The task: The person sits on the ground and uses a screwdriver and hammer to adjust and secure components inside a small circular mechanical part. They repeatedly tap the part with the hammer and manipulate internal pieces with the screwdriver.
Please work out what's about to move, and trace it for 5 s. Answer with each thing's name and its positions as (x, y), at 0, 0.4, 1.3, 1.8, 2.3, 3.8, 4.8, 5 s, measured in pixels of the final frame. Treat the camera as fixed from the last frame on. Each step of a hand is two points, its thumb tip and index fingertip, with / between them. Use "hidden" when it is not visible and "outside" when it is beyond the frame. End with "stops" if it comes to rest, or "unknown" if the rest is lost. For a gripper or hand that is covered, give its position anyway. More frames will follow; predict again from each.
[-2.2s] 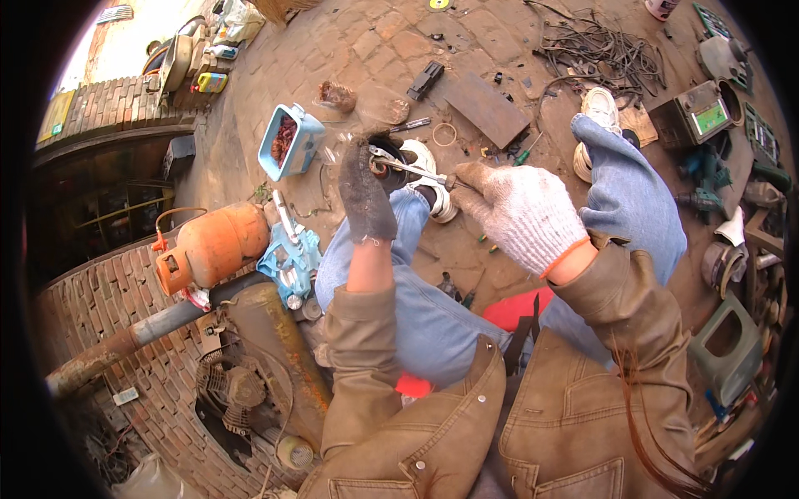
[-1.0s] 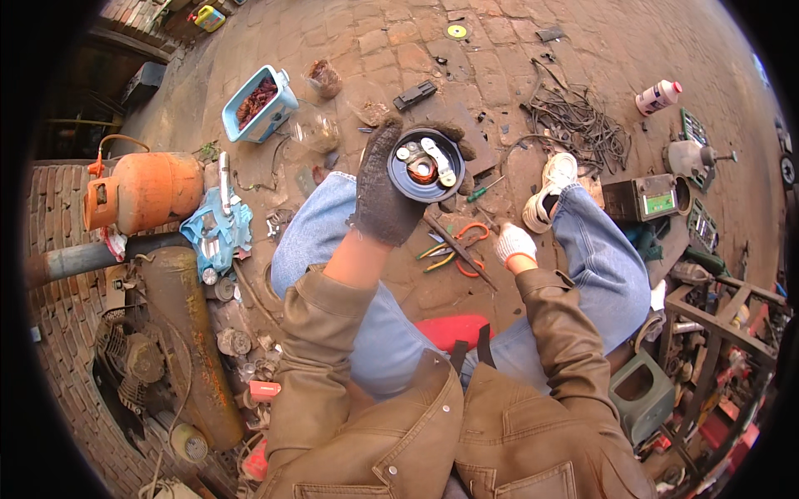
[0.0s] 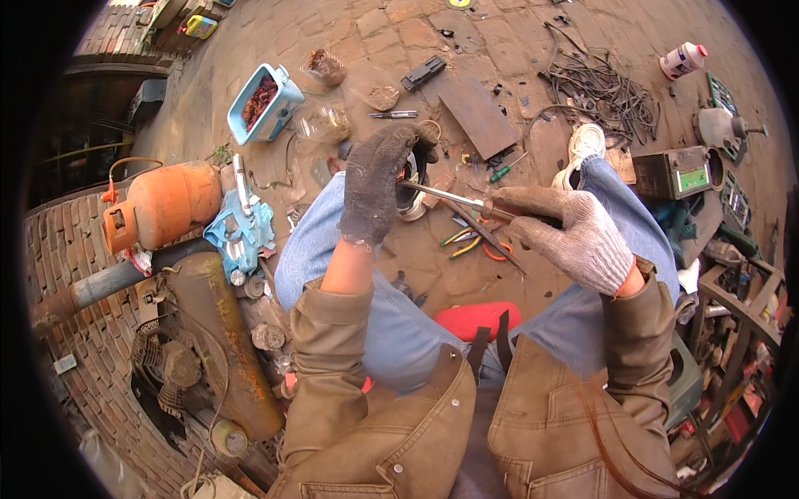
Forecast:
round black housing with copper coil: (404, 178) (379, 154) (399, 138) (399, 130) (393, 133) (390, 137) (454, 180) (456, 194)
long brown-handled screwdriver: (474, 203) (446, 206) (461, 186) (453, 188) (477, 182) (450, 190) hidden hidden
left hand: (389, 141)/(411, 133) (352, 140)/(368, 120) (378, 116)/(400, 110) (372, 107)/(393, 100) (357, 103)/(398, 96) (361, 111)/(382, 102) (457, 168)/(467, 152) (465, 192)/(472, 161)
right hand: (519, 226)/(502, 200) (490, 241)/(479, 205) (491, 227)/(485, 202) (463, 229)/(467, 229) (506, 217)/(488, 201) (469, 224)/(458, 211) (461, 198)/(463, 179) (461, 209)/(464, 191)

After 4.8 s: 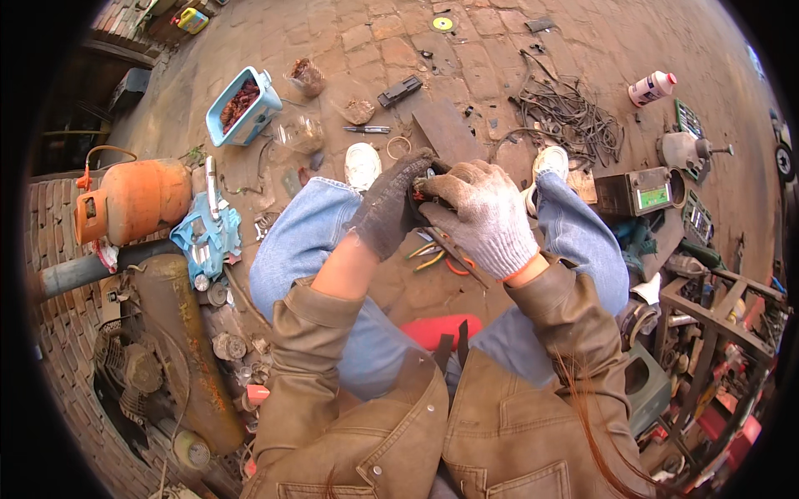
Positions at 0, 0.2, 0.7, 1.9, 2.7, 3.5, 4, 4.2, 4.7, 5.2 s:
round black housing with copper coil: (427, 190) (427, 203) (437, 189) (418, 237) (428, 308) (436, 344) (427, 351) (426, 353) (436, 277) (348, 162)
left hand: (431, 178)/(440, 164) (436, 201)/(444, 173) (464, 219)/(461, 156) (433, 282)/(451, 220) (431, 344)/(463, 287) (426, 383)/(463, 344) (426, 389)/(461, 353) (414, 389)/(454, 357) (448, 310)/(459, 264) (316, 153)/(327, 130)
right hand: (433, 205)/(436, 187) (433, 215)/(437, 198) (441, 204)/(446, 188) (419, 249)/(421, 256) (444, 317)/(442, 313) (455, 354)/(448, 358) (465, 377)/(458, 372) (460, 374)/(455, 366) (469, 299)/(463, 264) (479, 237)/(486, 235)

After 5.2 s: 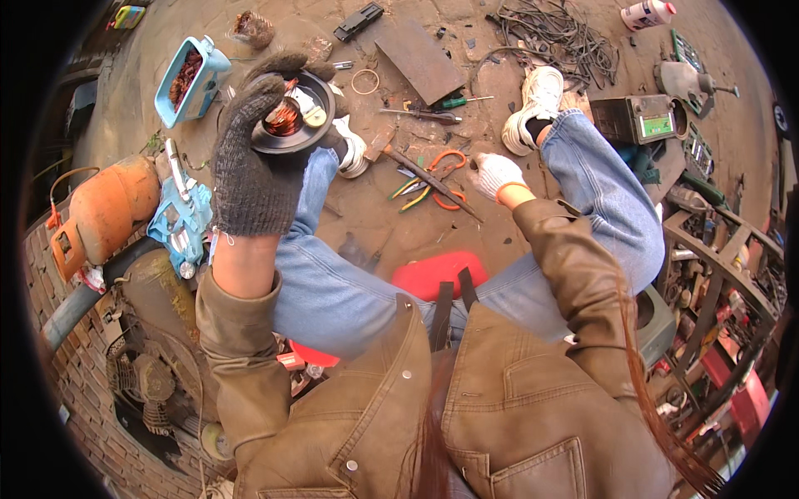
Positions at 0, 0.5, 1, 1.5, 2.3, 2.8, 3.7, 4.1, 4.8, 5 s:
round black housing with copper coil: (292, 112) (321, 120) (335, 117) (323, 91) (382, 192) (392, 221) (289, 50) (275, 52) (263, 53) (264, 52)
small green-handled screwdriver: (464, 101) (466, 108) (486, 102) (409, 97) (436, 143) (436, 195) (336, 78) (316, 70) (297, 77) (292, 80)
left hand: (250, 111)/(261, 80) (316, 137)/(294, 89) (366, 145)/(327, 70) (349, 111)/(305, 37) (368, 204)/(404, 150) (391, 234)/(405, 194) (268, 13)/(298, 6) (263, 12)/(284, 14) (262, 13)/(273, 17) (262, 12)/(275, 17)
right hand: (467, 168)/(475, 165) (460, 107)/(467, 121) (481, 99)/(479, 105) (418, 117)/(425, 76) (443, 157)/(441, 130) (440, 198)/(442, 185) (342, 80)/(350, 84) (320, 68)/(322, 88) (294, 73)/(290, 92) (292, 76)/(287, 93)

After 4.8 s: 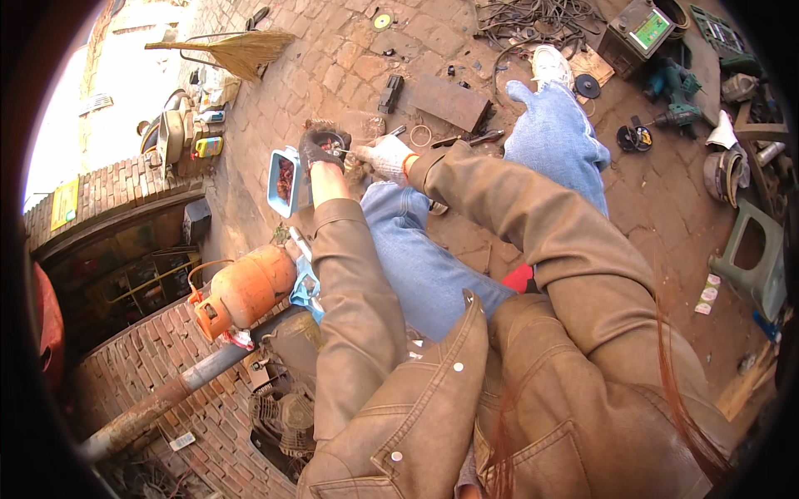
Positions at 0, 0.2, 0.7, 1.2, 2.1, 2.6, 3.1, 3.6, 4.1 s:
round black housing with copper coil: (330, 147) (330, 146) (299, 133) (293, 134) (302, 140) (297, 135) (301, 155) (285, 150) (301, 145)
small green-handled screwdriver: (358, 155) (356, 157) (329, 142) (320, 141) (337, 139) (339, 135) (347, 143) stops
left hand: (313, 122)/(323, 121) (313, 122)/(323, 121) (269, 123)/(290, 107) (258, 131)/(281, 109) (270, 127)/(298, 110) (262, 137)/(288, 112) (265, 162)/(288, 131) (243, 150)/(273, 121) (265, 140)/(289, 115)
right hand: (351, 153)/(357, 166) (350, 156)/(354, 168) (323, 144)/(332, 147) (324, 159)/(337, 157) (336, 143)/(351, 138) (340, 144)/(347, 140) (345, 150)/(351, 138) (350, 141)/(372, 146) (346, 145)/(365, 146)

